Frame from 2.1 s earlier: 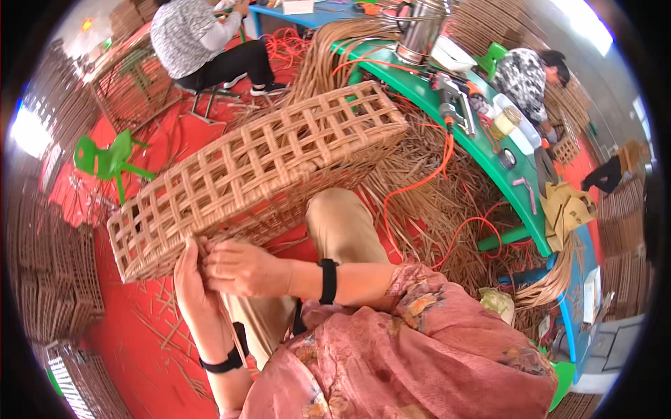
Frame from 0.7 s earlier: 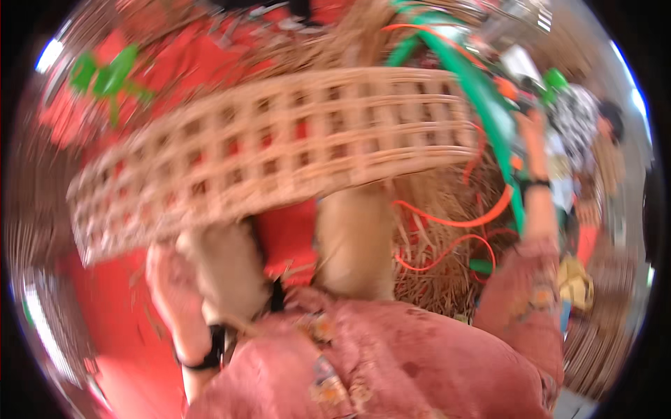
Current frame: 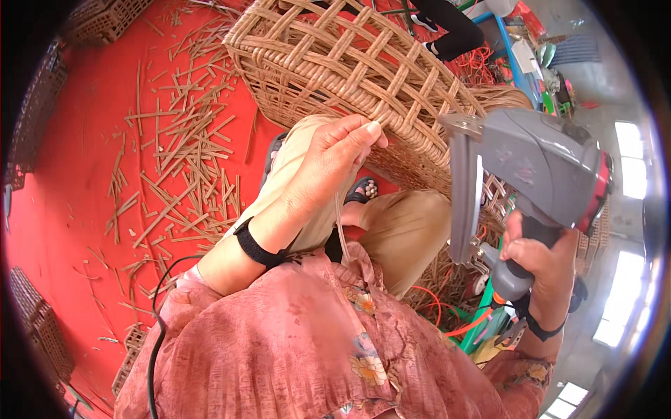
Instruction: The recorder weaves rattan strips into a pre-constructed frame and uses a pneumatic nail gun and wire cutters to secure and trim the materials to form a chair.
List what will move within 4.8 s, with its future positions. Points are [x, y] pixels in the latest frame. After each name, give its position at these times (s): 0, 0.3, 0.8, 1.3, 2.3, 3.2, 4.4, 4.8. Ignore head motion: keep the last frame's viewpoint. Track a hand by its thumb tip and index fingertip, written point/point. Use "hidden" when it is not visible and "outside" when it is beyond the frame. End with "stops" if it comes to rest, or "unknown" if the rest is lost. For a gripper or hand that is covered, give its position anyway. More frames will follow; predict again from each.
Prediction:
woven rattan chair frame: [351, 89] [344, 84] [343, 86] [341, 79] [446, 141] [435, 137] [402, 97] [402, 97]
gray pneumatic nail gun: [524, 183] [492, 154] [481, 154] [474, 141] [554, 260] [528, 238] hidden hidden
pink-handled wire cutters: [489, 324] [489, 324] [489, 324] [489, 324] [489, 324] [489, 324] [522, 258] [498, 237]
loose rattan strip end: [340, 218] [332, 218] [332, 220] [331, 220] hidden [298, 189] [416, 258] [416, 258]
left hand: [376, 125]/[383, 144] [381, 131]/[389, 150] [384, 133]/[392, 151] [386, 134]/[393, 153] [363, 89]/[342, 123] [343, 74]/[324, 117] [489, 390]/[490, 366] [469, 361]/[484, 298]
right hand: [516, 242]/[522, 205] [489, 220]/[493, 192] [485, 213]/[487, 184] [485, 203]/[487, 161] [550, 256]/[557, 245] [529, 246]/[530, 251] [523, 290]/[523, 260] [501, 277]/[493, 238]

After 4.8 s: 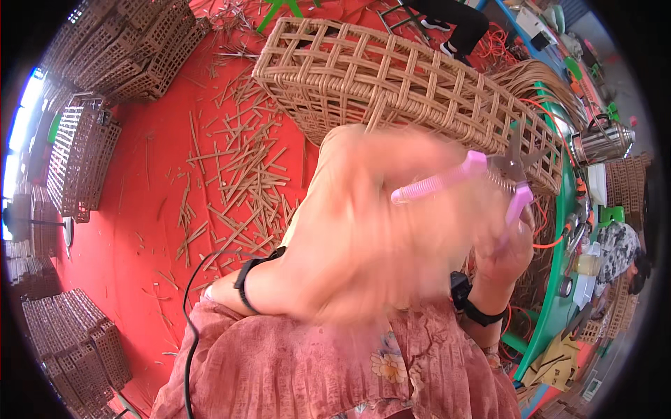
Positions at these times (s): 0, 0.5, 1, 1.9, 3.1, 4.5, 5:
pink-handled wire cutters: [495, 178] [449, 164] [452, 145] [412, 118] [413, 105] [409, 110] [412, 115]
loose rattan strip end: [372, 118] [372, 118] [360, 139] [314, 171] hidden hidden hidden
left hand: [442, 266]/[449, 204] [433, 207]/[419, 150] [380, 167]/[368, 147] [379, 134]/[403, 142] [340, 59]/[333, 41] [337, 68]/[337, 53] [335, 70]/[336, 54]
right hand: [522, 229]/[506, 192] [482, 191]/[428, 154] [438, 174]/[472, 119] [434, 147]/[442, 95] [446, 137]/[440, 80] [446, 138]/[440, 90] [447, 143]/[445, 108]

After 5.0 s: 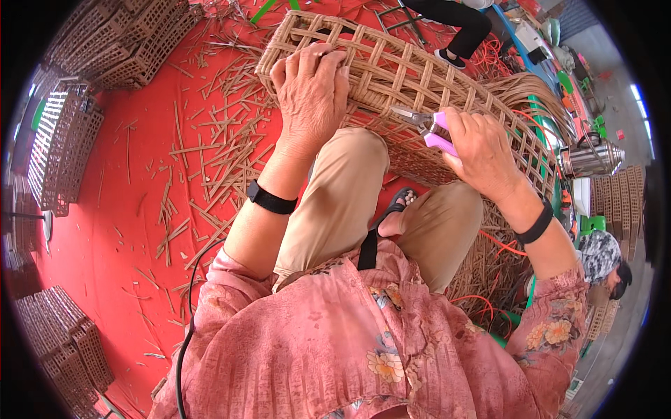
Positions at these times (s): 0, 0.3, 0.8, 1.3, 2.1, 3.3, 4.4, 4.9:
woven rattan chair frame: [407, 96] [421, 104] [457, 134] [447, 120] [439, 117] [430, 115] [417, 109] [421, 110]
pink-handled wire cutters: [430, 127] [534, 183] [549, 296] [545, 306] [536, 321] stops
left hand: [341, 69]/[343, 53] [343, 64]/[348, 47] [385, 111]/[392, 79] [380, 110]/[383, 85] [450, 147]/[467, 122] [451, 146]/[470, 130] [376, 116]/[392, 94] [334, 94]/[346, 69]
right hand: [448, 152]/[452, 118] [503, 180]/[549, 156] [539, 289]/[549, 305] [539, 301]/[536, 320] [481, 160]/[495, 140] [519, 189]/[532, 176] [451, 147]/[462, 128] [381, 105]/[381, 88]

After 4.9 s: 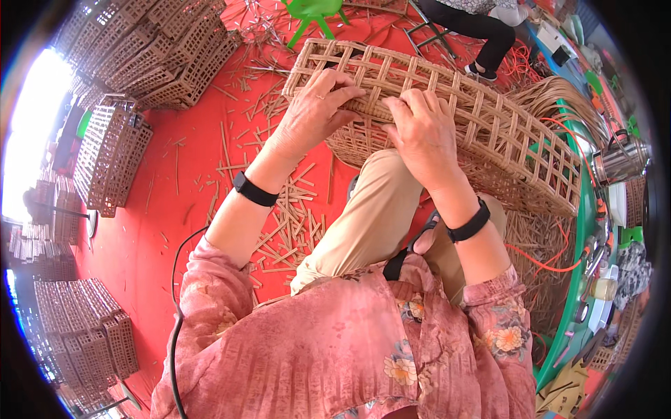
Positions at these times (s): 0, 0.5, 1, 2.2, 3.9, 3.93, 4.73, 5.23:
woven rattan chair frame: [435, 124] [429, 119] [450, 128] [467, 131] [450, 117] [448, 115] [432, 109] [437, 88]
left hand: [354, 115]/[361, 91] [353, 116]/[357, 92] [326, 113]/[340, 92] [502, 169]/[521, 154] [412, 74]/[397, 39] [386, 61]/[364, 31] outside unknown
right hand: [397, 122]/[394, 106] [388, 118]/[386, 110] [387, 125]/[388, 114] [512, 174]/[523, 158] [556, 171]/[570, 158] [564, 167]/[577, 156] [576, 91]/[570, 86] unknown

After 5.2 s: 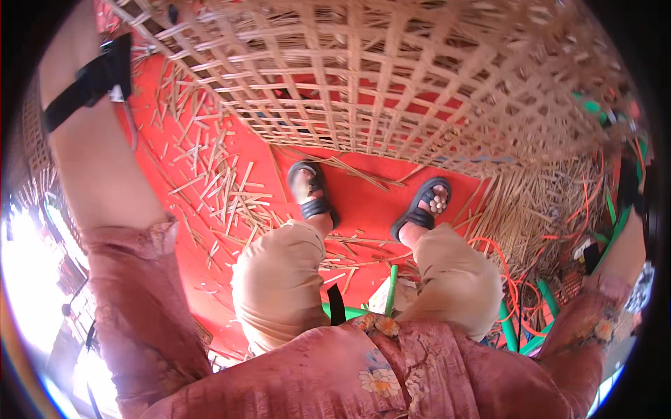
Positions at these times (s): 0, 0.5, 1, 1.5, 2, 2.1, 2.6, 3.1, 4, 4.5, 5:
woven rattan chair frame: [389, 106] [393, 42] [311, 285] [114, 331] [90, 347] [82, 347] [48, 339] [54, 314] [72, 254] [70, 235] [80, 228]

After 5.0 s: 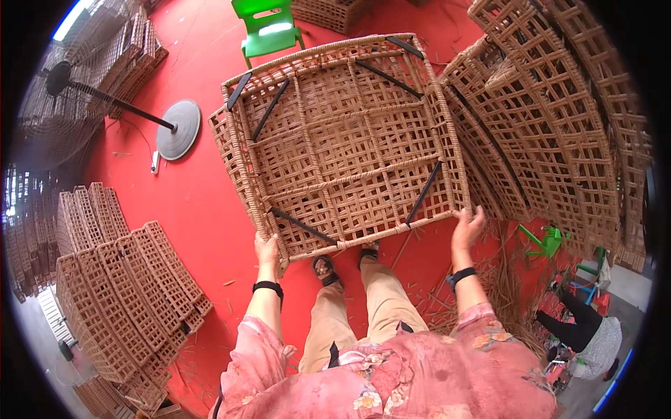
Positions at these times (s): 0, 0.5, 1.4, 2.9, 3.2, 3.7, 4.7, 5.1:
woven rattan chair frame: [344, 149] [352, 147] [355, 135] [401, 144] [408, 149] [399, 132] [349, 130] [345, 132]
left hand: [278, 231]/[272, 227] [284, 244]/[275, 238] [251, 244]/[268, 243] [260, 204]/[266, 204] [258, 199]/[265, 199] [254, 183]/[260, 181] [296, 304]/[303, 308] [306, 239]/[297, 236]
right hand: [465, 211]/[479, 207] [467, 179]/[473, 180] [469, 149]/[478, 150] [499, 148]/[516, 154] [504, 155]/[523, 158] [500, 165]/[519, 163] [471, 174]/[489, 168] [474, 304]/[476, 305]

